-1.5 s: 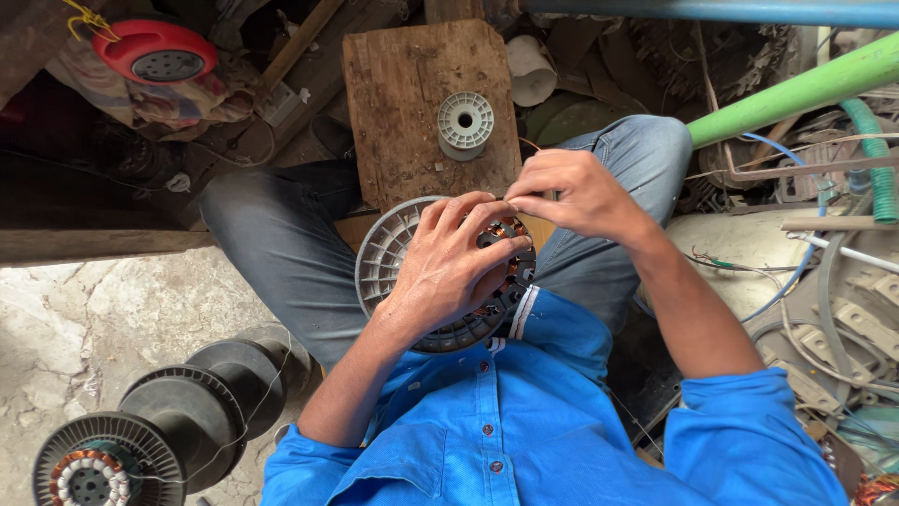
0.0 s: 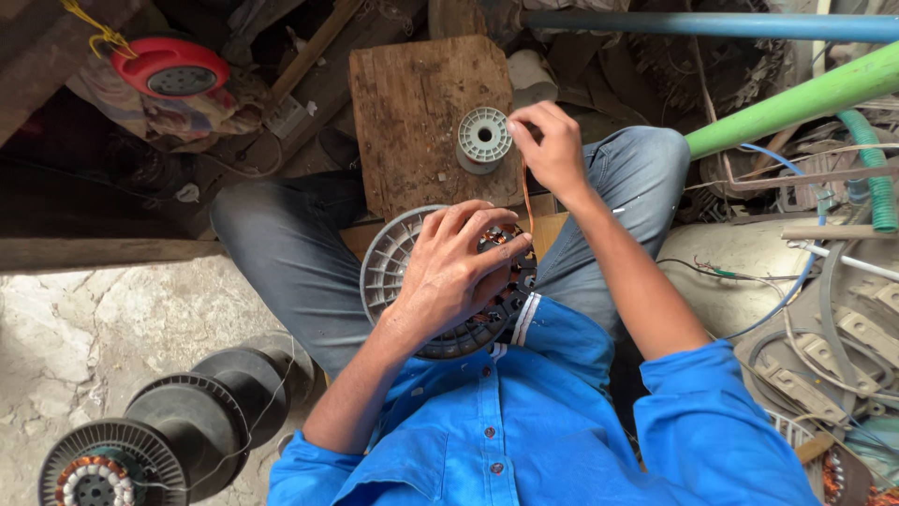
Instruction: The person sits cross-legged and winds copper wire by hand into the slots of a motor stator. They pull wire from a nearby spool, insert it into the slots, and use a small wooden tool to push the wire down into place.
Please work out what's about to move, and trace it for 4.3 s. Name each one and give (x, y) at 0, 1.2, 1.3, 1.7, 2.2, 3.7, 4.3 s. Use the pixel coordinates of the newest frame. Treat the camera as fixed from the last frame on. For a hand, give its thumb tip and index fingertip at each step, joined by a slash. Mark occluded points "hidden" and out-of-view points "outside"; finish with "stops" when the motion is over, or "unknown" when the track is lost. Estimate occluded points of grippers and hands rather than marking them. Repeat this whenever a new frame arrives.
thin copper wire strand: (528, 200) (527, 112) (522, 117) (573, 135) (568, 138) (593, 195) (546, 163)
left hand: (500, 274)/(527, 241) (503, 267)/(528, 237) (501, 272)/(527, 238) (482, 256)/(499, 223) (483, 264)/(502, 234) stops
right hand: (505, 116)/(505, 109) (647, 163)/(646, 158) (602, 235)/(605, 224) (526, 250)/(528, 240) (531, 249)/(528, 244) (540, 259)/(535, 251) (531, 271)/(534, 264)

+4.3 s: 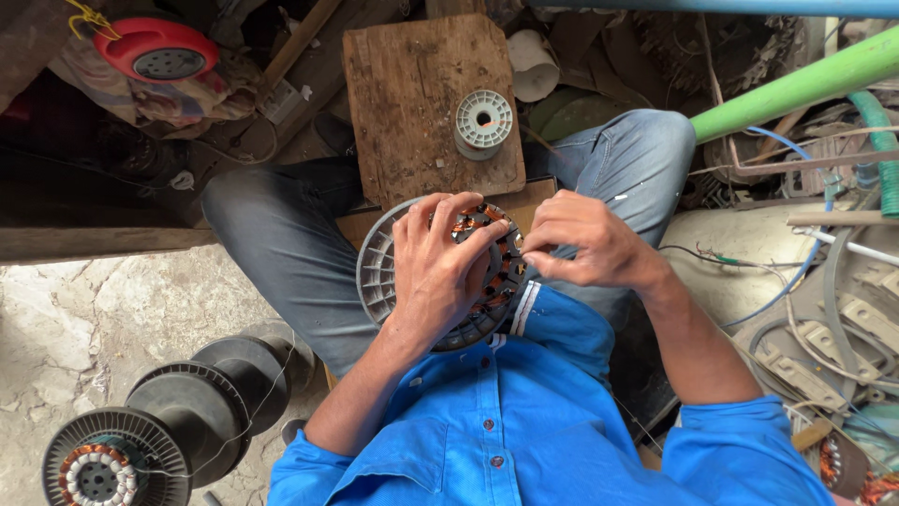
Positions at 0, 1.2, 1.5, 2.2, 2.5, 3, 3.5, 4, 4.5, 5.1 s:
thin copper wire strand: (548, 148) (542, 155) (537, 164) (554, 173) (534, 171) (535, 153) (539, 152) (537, 175) (537, 181) (515, 161)
right hand: (532, 260)/(535, 252) (517, 221)/(513, 211) (509, 218)/(498, 214) (545, 253)/(542, 245) (532, 266)/(533, 257) (514, 214)/(515, 202) (529, 218)/(523, 211) (530, 252)/(518, 239) (542, 249)/(541, 245) (511, 223)/(517, 211)

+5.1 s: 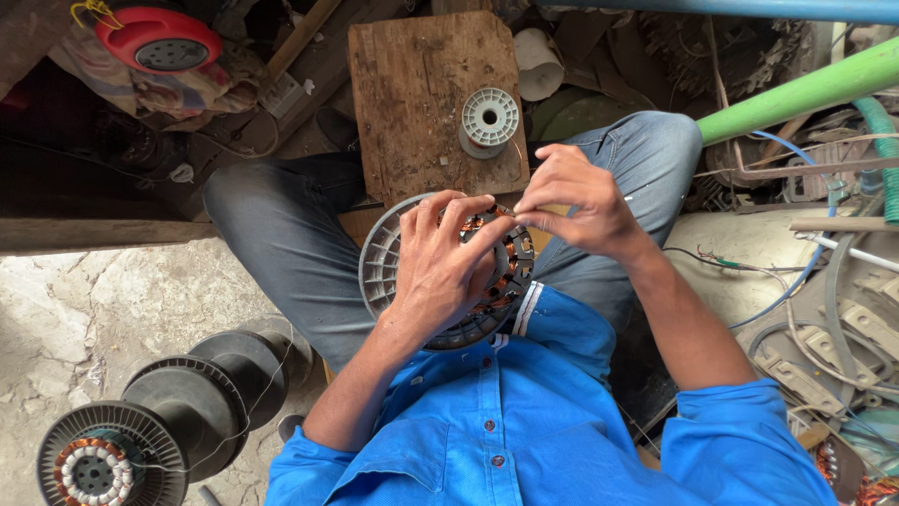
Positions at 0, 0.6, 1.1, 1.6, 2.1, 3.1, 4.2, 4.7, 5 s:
thin copper wire strand: (521, 160) (535, 167) (518, 214) (543, 192) (552, 165) (548, 151) (524, 172) (528, 193) (543, 193)
right hand: (516, 223)/(522, 211) (530, 215)/(530, 209) (525, 219)/(521, 214) (533, 252)/(532, 243) (546, 252)/(546, 243) (525, 240)/(527, 221) (525, 227)/(524, 219) (538, 247)/(528, 242) (541, 253)/(539, 245)

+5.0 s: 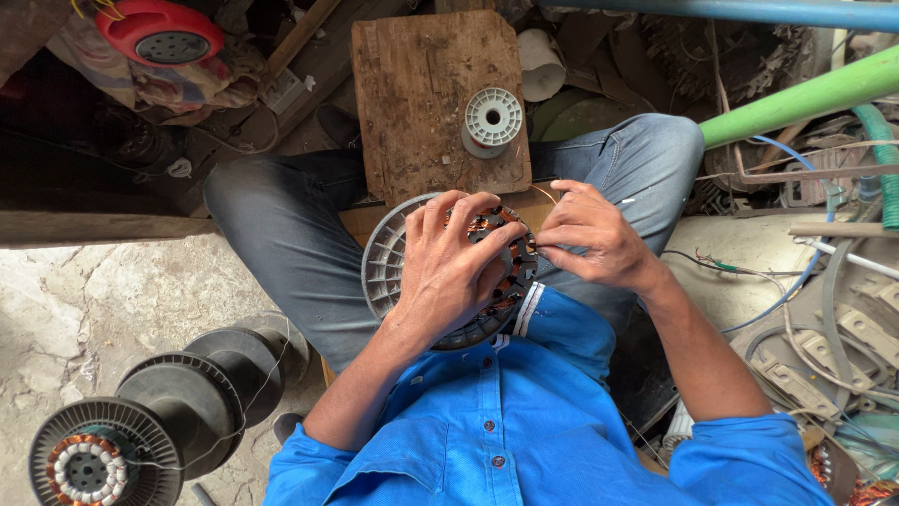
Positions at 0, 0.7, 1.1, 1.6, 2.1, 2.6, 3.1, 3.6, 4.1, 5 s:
thin copper wire strand: (545, 194) (523, 231) (515, 209) (515, 214) (524, 216) (521, 218) (525, 225) (535, 241) stops
left hand: (493, 265)/(520, 229) (490, 260)/(515, 215) (494, 262)/(526, 222) (496, 266)/(522, 229) (496, 267)/(521, 231) (496, 265)/(520, 230) (497, 261)/(518, 225) (500, 260)/(519, 224) (454, 261)/(445, 239) (472, 322)/(471, 298)
right hand: (541, 254)/(540, 246) (525, 239)/(530, 226) (518, 209)/(520, 196) (524, 219)/(525, 209) (528, 220)/(528, 205) (524, 222)/(526, 212) (527, 243)/(518, 232) (539, 249)/(541, 236) stops

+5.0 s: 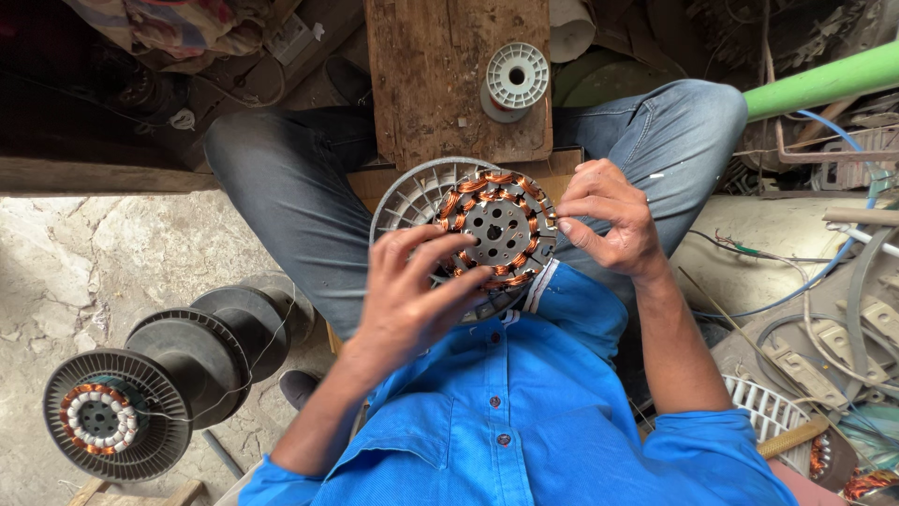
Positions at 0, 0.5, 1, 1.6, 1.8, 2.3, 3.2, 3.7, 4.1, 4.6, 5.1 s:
small white spool of copper wire: (515, 80) (515, 80) (515, 80) (515, 80) (515, 80) (516, 82) (505, 102) (508, 76) (500, 44) stops
thin copper wire strand: (553, 219) (552, 217) (553, 213) (550, 211) (559, 191) (567, 132) (627, 46) (570, 135) (587, 133) (652, 52) (677, 22)
left hand: (482, 295)/(483, 271) (487, 291)/(491, 276) (535, 263)/(535, 186) (545, 212)/(550, 189) (541, 218)/(545, 200) (547, 217)/(549, 205) (543, 214)/(547, 202) (540, 204)/(546, 192) (544, 208)/(546, 194) (541, 204)/(544, 196) (538, 204)/(540, 182)
right hand: (561, 227)/(562, 216) (557, 227)/(559, 216) (557, 221)/(558, 211) (555, 220)/(562, 209) (556, 203)/(562, 187) (506, 28)/(497, 36) (522, 73)/(526, 65) outside (581, 1)/outside (813, 137)/(821, 115) (542, 210)/(548, 180)

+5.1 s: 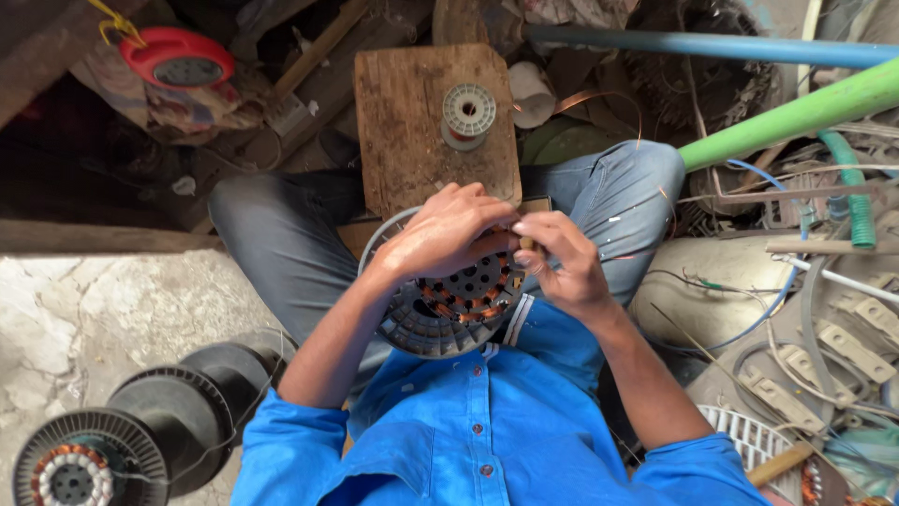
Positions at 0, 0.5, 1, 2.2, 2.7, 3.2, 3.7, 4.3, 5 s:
thin copper wire strand: (607, 94) (606, 87) (625, 99) (575, 143) (586, 124) (584, 140) (581, 141) (592, 135) (564, 121)
left hand: (510, 246)/(511, 227) (515, 244)/(514, 232) (514, 234)/(513, 224) (497, 244)/(513, 227) (501, 241)/(515, 225) (503, 240)/(515, 227) (498, 243)/(517, 231) (517, 246)/(525, 235) (507, 255)/(536, 177)
right hand: (513, 251)/(517, 224) (539, 263)/(533, 256) (523, 259)/(524, 248) (510, 241)/(502, 229) (541, 262)/(540, 253) (542, 257)/(539, 257) (541, 252)/(532, 250) (536, 267)/(534, 265) (518, 230)/(526, 219)

